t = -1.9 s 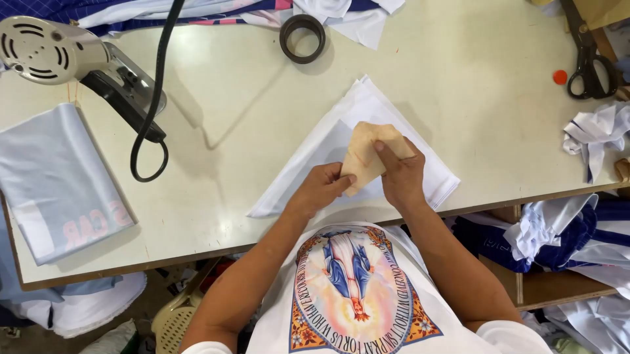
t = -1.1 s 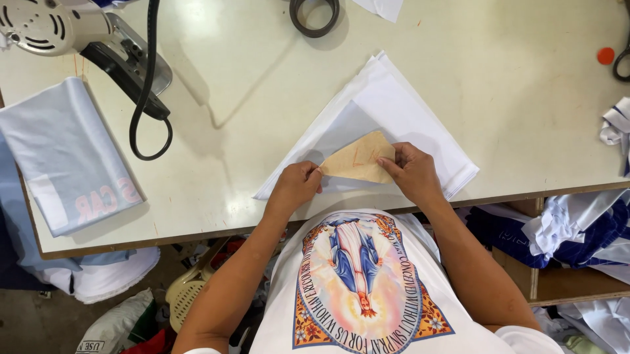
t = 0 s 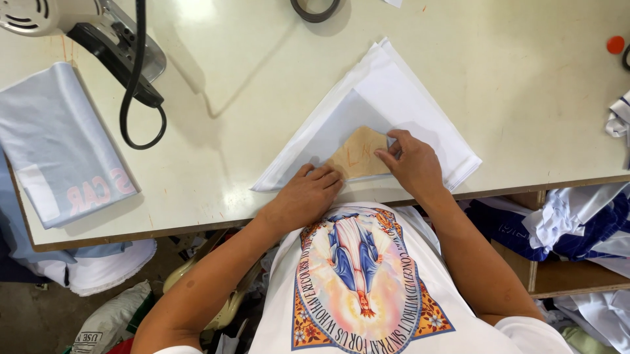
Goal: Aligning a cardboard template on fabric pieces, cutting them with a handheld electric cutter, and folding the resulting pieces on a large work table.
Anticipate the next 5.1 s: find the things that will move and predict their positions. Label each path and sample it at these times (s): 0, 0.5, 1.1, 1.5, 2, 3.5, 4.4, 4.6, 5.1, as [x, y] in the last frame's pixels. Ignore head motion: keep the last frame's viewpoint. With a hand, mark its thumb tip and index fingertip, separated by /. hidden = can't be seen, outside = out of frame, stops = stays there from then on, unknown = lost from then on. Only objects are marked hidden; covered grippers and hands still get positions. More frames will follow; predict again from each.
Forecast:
brown cardboard template: [358, 155] [355, 158] [352, 160] [351, 160] [353, 159] [316, 147] [313, 140] [308, 145] [320, 136]
folded white and grey-blue fabric: [363, 115] [363, 115] [364, 117] [363, 117] [364, 116] [318, 104] stops
left hand: [336, 196]/[341, 184] [333, 198]/[342, 186] [309, 192]/[319, 182] [306, 189]/[316, 181] [312, 185]/[317, 180] [297, 174]/[307, 150] [335, 162]/[342, 146] [340, 152]/[344, 131] [325, 160]/[331, 149]
right hand: [379, 152]/[391, 137] [374, 168]/[371, 149] [371, 171]/[374, 149] [372, 170]/[374, 150] [370, 173]/[372, 151] [335, 160]/[332, 137] stops

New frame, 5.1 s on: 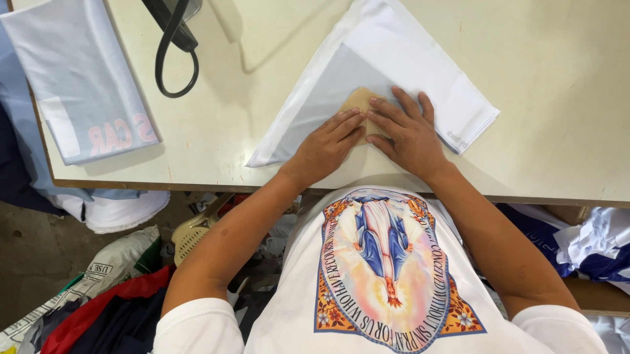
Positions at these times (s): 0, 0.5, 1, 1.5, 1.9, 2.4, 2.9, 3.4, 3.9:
brown cardboard template: [357, 110] [368, 116] stops
handheld electric fabric cutter: [171, 16] [171, 16] [171, 16] [171, 16] [171, 16] outside [445, 1] outside outside
right hand: [369, 138]/[369, 112] [374, 134]/[380, 103] [393, 130]/[389, 118] [385, 145]/[387, 127] [294, 34]/[288, 8] outside [405, 58]/[415, 71] [611, 172]/[582, 185] [624, 180]/[599, 195]

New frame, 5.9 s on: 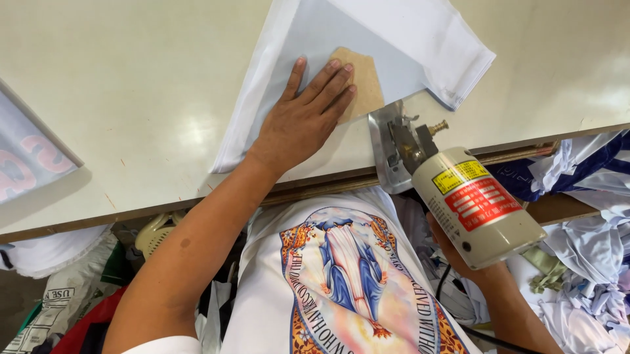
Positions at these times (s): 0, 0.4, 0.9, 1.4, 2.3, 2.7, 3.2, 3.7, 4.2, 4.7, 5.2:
brown cardboard template: [356, 88] [356, 88] [356, 88] [356, 88] [341, 54] [341, 38] [328, 93] [317, 122] [324, 121] [325, 114] [323, 111]
folded white and grey-blue fabric: [340, 39] [340, 39] [340, 39] [340, 39] [281, 28] [277, 16] [282, 60] [288, 86] [289, 88] [290, 84] [286, 80]
handheld electric fabric cutter: [455, 187] [454, 175] [464, 152] [464, 82] outside outside [446, 47] [479, 103] [494, 94] stops
left hand: [334, 105]/[352, 89] [336, 107]/[352, 88] [339, 101]/[350, 75] [317, 91]/[319, 61] [331, 95]/[331, 59] [331, 78]/[329, 42] [322, 119]/[323, 96] [329, 133]/[323, 128] [321, 133]/[325, 122] [339, 130]/[329, 116] [338, 130]/[320, 118]
right hand: [429, 234]/[436, 218] [424, 213]/[431, 205] [431, 189]/[434, 186] [438, 137]/[444, 137] [415, 60]/[411, 50] [428, 17]/outside [437, 106]/[450, 131] [499, 120]/[482, 109] [489, 144]/[484, 119] [528, 99]/[497, 106] [523, 106]/[487, 107]

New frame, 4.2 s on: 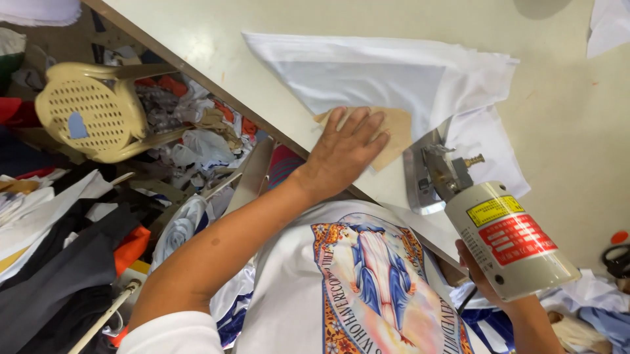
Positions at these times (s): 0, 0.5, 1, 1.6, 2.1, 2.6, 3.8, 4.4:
handheld electric fabric cutter: [487, 221] [483, 223] [488, 220] [486, 224] [485, 223] [482, 225] [471, 219] [469, 213]
left hand: [372, 139]/[383, 135] [379, 151]/[385, 133] [377, 150]/[380, 129] [379, 152]/[377, 125] [381, 148]/[377, 124] stops
right hand: [457, 253]/[466, 233] [503, 243]/[476, 232] [504, 244]/[475, 227] [500, 238]/[474, 227] [505, 243]/[469, 222] [496, 242]/[467, 229] [434, 253]/[446, 230] [429, 239]/[440, 229]

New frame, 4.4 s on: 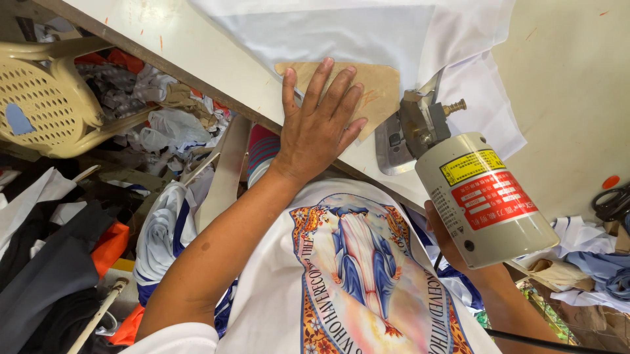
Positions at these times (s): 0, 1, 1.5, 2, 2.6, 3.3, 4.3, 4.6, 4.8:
brown cardboard template: [356, 94] [356, 94] [353, 88] [328, 58] [327, 59] [324, 58] [340, 79] [339, 57] [341, 70]
folded white and grey-blue fabric: [356, 37] [356, 37] [320, 26] outside outside outside outside outside outside
handheld electric fabric cutter: [465, 180] [483, 75] outside outside outside stops
white fabric offcut: hidden [465, 86] [465, 86] [465, 86] [467, 84] [570, 134] stops
left hand: [365, 115]/[358, 87] [367, 118]/[362, 86] [358, 110]/[352, 79] [326, 85]/[325, 54] [329, 89]/[327, 52] [329, 89]/[328, 49] [329, 108]/[355, 80] [355, 101]/[376, 61] [345, 98]/[354, 39]
right hand: [424, 212]/[435, 200] [431, 126]/[430, 152] outside outside [451, 64]/[465, 24] [358, 46]/outside [364, 124]/[364, 95] stops

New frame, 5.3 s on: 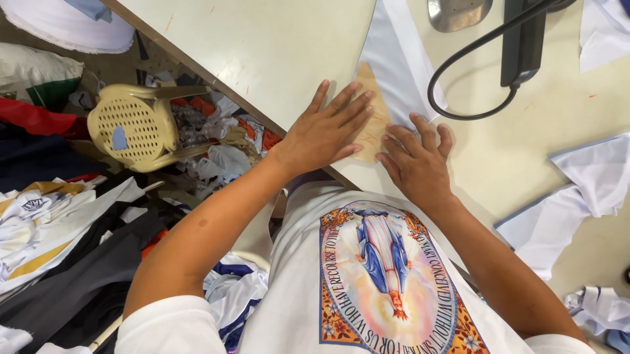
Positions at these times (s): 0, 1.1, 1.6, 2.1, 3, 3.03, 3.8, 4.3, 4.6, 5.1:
left hand: [362, 148]/[372, 110] [360, 152]/[363, 108] [360, 152]/[363, 106] [368, 137]/[370, 79] [353, 151]/[367, 78] stops
right hand: [379, 155]/[386, 140] [400, 145]/[394, 134] [372, 141]/[377, 117] [368, 143]/[375, 117] [372, 147]/[382, 117] [375, 147]/[385, 119] [391, 140]/[399, 138] [393, 140]/[397, 140] [391, 142]/[406, 133] [448, 137]/[461, 130]

